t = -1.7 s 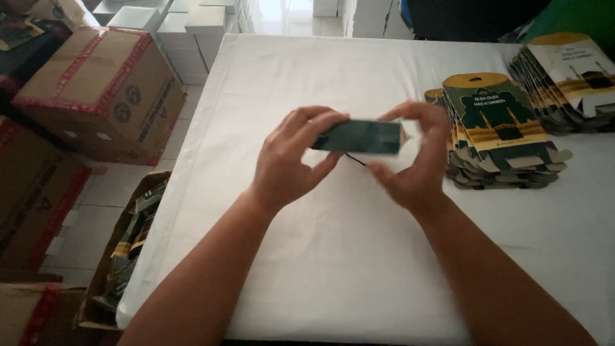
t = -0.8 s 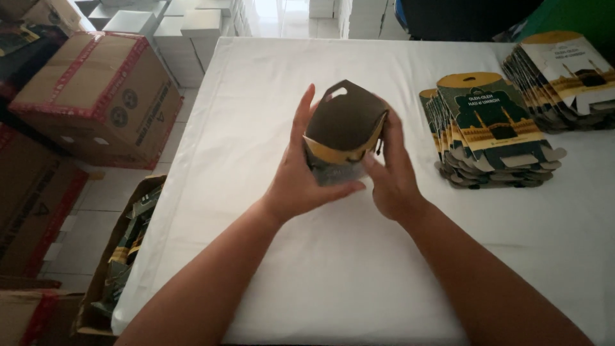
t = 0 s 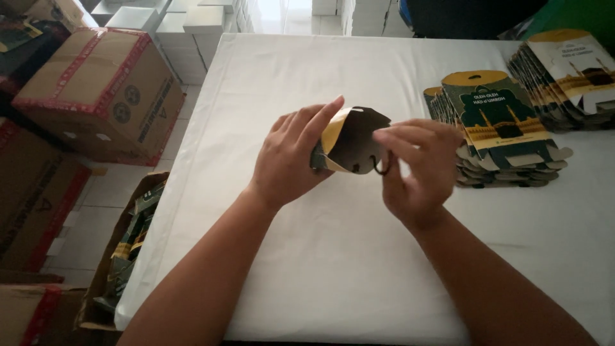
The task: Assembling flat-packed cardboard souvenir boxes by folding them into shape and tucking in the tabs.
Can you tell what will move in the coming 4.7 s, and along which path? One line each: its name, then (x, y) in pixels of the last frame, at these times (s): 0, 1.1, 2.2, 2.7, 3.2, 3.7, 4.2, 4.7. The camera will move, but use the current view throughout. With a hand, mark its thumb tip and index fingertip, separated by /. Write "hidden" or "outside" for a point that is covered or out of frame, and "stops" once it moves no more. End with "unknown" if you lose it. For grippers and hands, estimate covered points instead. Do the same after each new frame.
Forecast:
green and gold souvenir box: (348, 142) (342, 152) (341, 135) (336, 131) (227, 128) (130, 208) hidden hidden
green and gold souvenir box: (495, 115) (495, 115) (495, 115) (495, 115) (495, 115) (495, 115) (495, 115) (483, 126)
left hand: (340, 161)/(340, 99) (319, 132)/(310, 114) (318, 134)/(316, 87) (317, 157)/(297, 111) (187, 160)/(151, 118) (76, 234)/(81, 220) (153, 134)/(161, 124) (336, 163)/(332, 147)
right hand: (387, 148)/(375, 140) (358, 151)/(385, 120) (369, 139)/(408, 84) (355, 139)/(352, 137) (354, 152)/(344, 158) (352, 150)/(343, 156) (355, 159)/(347, 159) (463, 102)/(473, 92)

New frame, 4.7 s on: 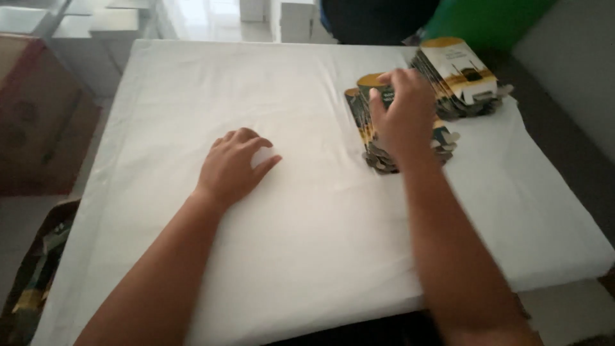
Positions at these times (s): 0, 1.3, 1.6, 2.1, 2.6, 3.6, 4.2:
green and gold souvenir box: (396, 113) (268, 110) (273, 120) (275, 124) (282, 136) stops
left hand: (274, 161)/(269, 147) (227, 120)/(227, 107) (274, 139)/(236, 101) (289, 163)/(233, 87) (266, 161)/(268, 136) (272, 166)/(275, 148) (273, 165)/(267, 154)
right hand: (375, 94)/(381, 84) (330, 100)/(330, 70) (292, 128)/(303, 86) (296, 139)/(338, 84) (302, 139)/(288, 108) (289, 167)/(292, 142) (283, 166)/(290, 147)

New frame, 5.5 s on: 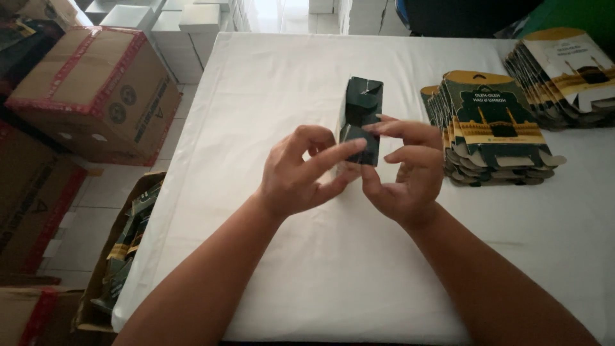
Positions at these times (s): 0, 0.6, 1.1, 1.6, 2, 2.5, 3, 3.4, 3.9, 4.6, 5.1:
green and gold souvenir box: (360, 125) (357, 120) (359, 125) (358, 128) (358, 130) (356, 129) (345, 125) (339, 131) (337, 135) (348, 113) (338, 125)
left hand: (356, 168)/(356, 144) (352, 160)/(351, 141) (335, 141)/(332, 115) (339, 149)/(350, 130) (352, 154)/(353, 122) (346, 156)/(349, 121) (336, 142)/(340, 122) (338, 144)/(346, 135) (347, 154)/(343, 144) (326, 128)/(319, 102) (351, 173)/(324, 101)
right hand: (358, 165)/(383, 156) (358, 154)/(359, 149) (403, 153)/(396, 123) (354, 137)/(362, 141) (359, 133)/(362, 137) (355, 135)/(356, 138) (379, 137)/(361, 109) (353, 144)/(355, 131) (351, 142)/(348, 129) (368, 128)/(388, 101) (351, 186)/(360, 138)

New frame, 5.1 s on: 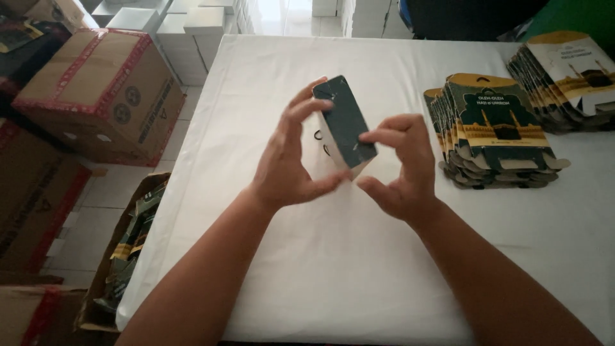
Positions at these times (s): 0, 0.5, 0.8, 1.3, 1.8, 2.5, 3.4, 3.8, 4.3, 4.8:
green and gold souvenir box: (342, 127) (360, 147) (357, 142) (353, 127) (356, 148) (366, 92) (344, 133) (350, 142) (353, 151) (347, 154)
left hand: (355, 175)/(329, 104) (358, 193)/(356, 156) (357, 184)/(351, 148) (351, 158)/(313, 86) (359, 173)/(345, 128) (307, 114)/(289, 88) (357, 169)/(322, 88) (344, 170)/(346, 100) (364, 175)/(337, 101) (320, 138)/(325, 105)
right hand: (355, 187)/(364, 140) (360, 165)/(392, 111) (363, 151)/(388, 104) (365, 146)/(387, 108) (351, 167)/(374, 131) (375, 127)/(434, 91) (368, 132)/(361, 115) (383, 146)/(369, 135) (387, 150)/(385, 140) (361, 154)/(364, 129)

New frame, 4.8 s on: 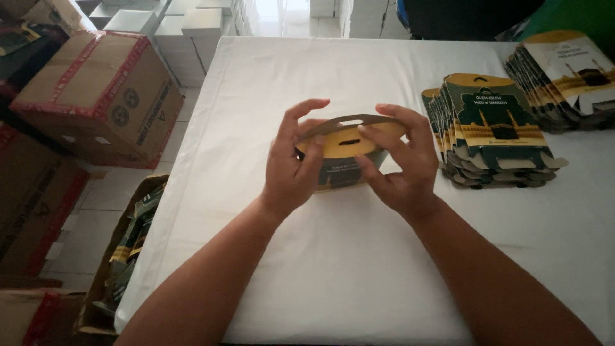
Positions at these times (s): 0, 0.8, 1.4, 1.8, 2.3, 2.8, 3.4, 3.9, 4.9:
green and gold souvenir box: (344, 156) (340, 157) (342, 154) (342, 146) (340, 127) (316, 131) (117, 201) hidden hidden
left hand: (317, 140)/(321, 107) (339, 152)/(325, 147) (327, 139)/(330, 141) (319, 130)/(321, 106) (332, 152)/(309, 88) (301, 155)/(266, 97) (100, 216)/(80, 199) (185, 156)/(179, 140) (327, 164)/(329, 145)
right hand: (358, 155)/(361, 130) (343, 160)/(361, 139) (382, 141)/(374, 129) (382, 131)/(392, 96) (372, 129)/(369, 113) (342, 144)/(343, 151) (351, 151)/(346, 153) (343, 163)/(340, 159) (456, 130)/(498, 105)

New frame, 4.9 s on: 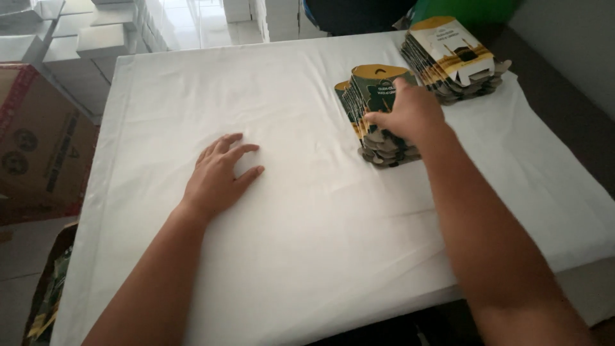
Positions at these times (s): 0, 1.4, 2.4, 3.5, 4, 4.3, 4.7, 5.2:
green and gold souvenir box: (394, 104) (237, 117) (242, 146) (249, 141) (247, 139) (253, 141) (264, 121) (238, 135)
left hand: (257, 170)/(256, 151) (240, 137)/(229, 116) (269, 180)/(246, 151) (273, 176)/(265, 144) (270, 173)/(263, 157) (229, 188)/(185, 108) (267, 163)/(255, 129) (263, 175)/(266, 161)
right hand: (367, 116)/(398, 87) (281, 134)/(289, 89) (278, 166)/(275, 130) (275, 172)/(290, 142) (270, 158)/(281, 149) (269, 170)/(293, 139) (294, 126)/(293, 121) (275, 167)/(275, 159)

